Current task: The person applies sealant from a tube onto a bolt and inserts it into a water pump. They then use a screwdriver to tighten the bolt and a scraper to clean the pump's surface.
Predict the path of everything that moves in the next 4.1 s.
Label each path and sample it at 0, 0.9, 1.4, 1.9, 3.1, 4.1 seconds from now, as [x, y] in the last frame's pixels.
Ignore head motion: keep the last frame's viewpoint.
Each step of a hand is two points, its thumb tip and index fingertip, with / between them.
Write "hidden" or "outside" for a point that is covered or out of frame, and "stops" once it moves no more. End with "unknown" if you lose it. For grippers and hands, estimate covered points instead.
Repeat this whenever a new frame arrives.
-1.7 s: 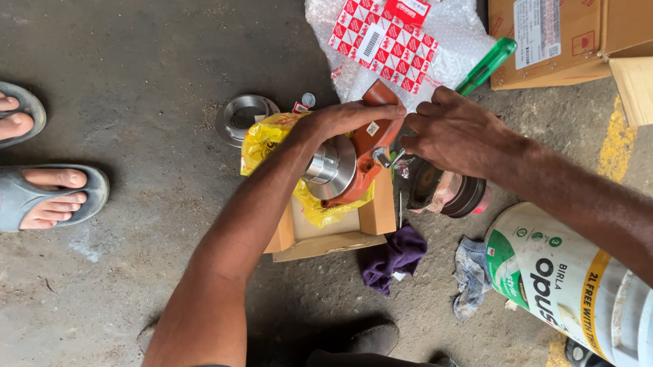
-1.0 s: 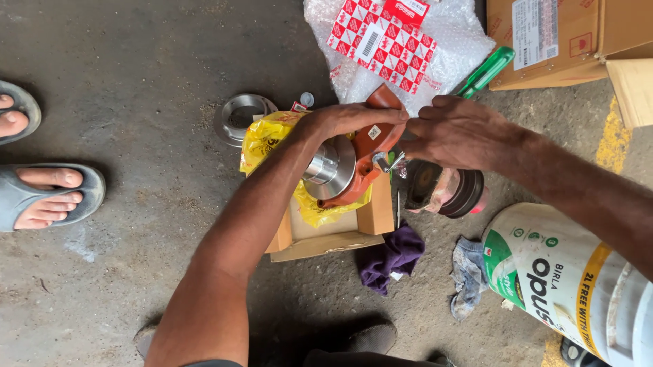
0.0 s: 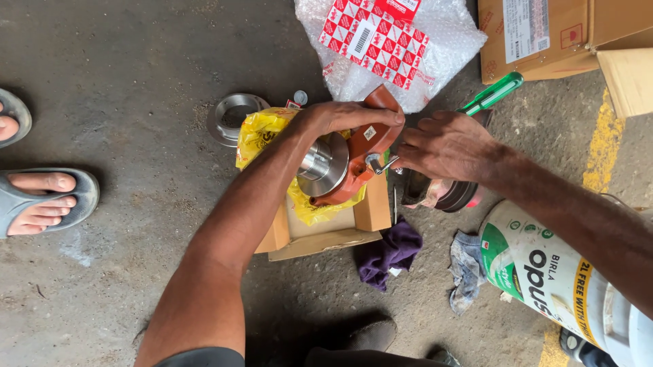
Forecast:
green-handled screwdriver: [458, 115] [460, 122] [458, 130] [458, 136] [454, 110] [448, 110]

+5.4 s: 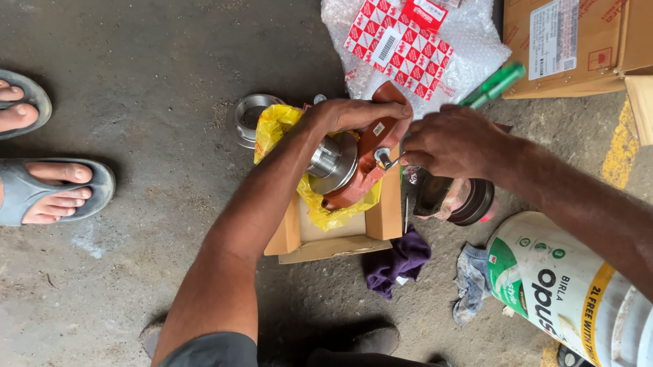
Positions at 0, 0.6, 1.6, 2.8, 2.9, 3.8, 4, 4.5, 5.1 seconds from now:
green-handled screwdriver: [459, 110] [466, 118] [470, 130] [466, 134] [466, 135] [464, 140] [464, 143] [463, 148] [461, 153]
right hand: [404, 168]/[411, 159] [408, 165]/[412, 160] [417, 171]/[399, 156] [412, 168]/[421, 157] [410, 170]/[420, 158] [404, 173]/[419, 165] stops

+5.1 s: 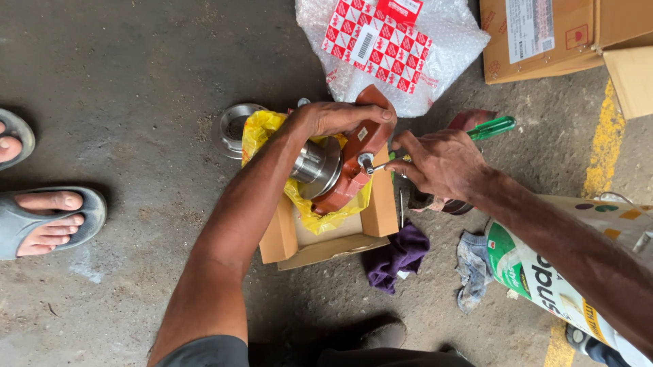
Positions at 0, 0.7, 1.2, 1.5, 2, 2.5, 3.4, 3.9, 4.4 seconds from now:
green-handled screwdriver: [448, 144] [449, 147] [449, 145] [447, 146] [451, 145] [432, 179] [439, 276] stops
left hand: [387, 117]/[390, 124] [392, 116]/[386, 130] [386, 114]/[388, 122] [388, 112]/[390, 125] [389, 106]/[382, 125] [363, 107]/[362, 121] [401, 105]/[372, 128] [395, 97]/[368, 122] [390, 93]/[361, 119]
right hand: [390, 169]/[402, 146] [395, 166]/[405, 138] [390, 166]/[404, 142] [391, 167]/[405, 142] [396, 161]/[409, 140] [428, 194]/[422, 179] [393, 173]/[393, 144] [375, 187]/[387, 143] [389, 182]/[385, 171]

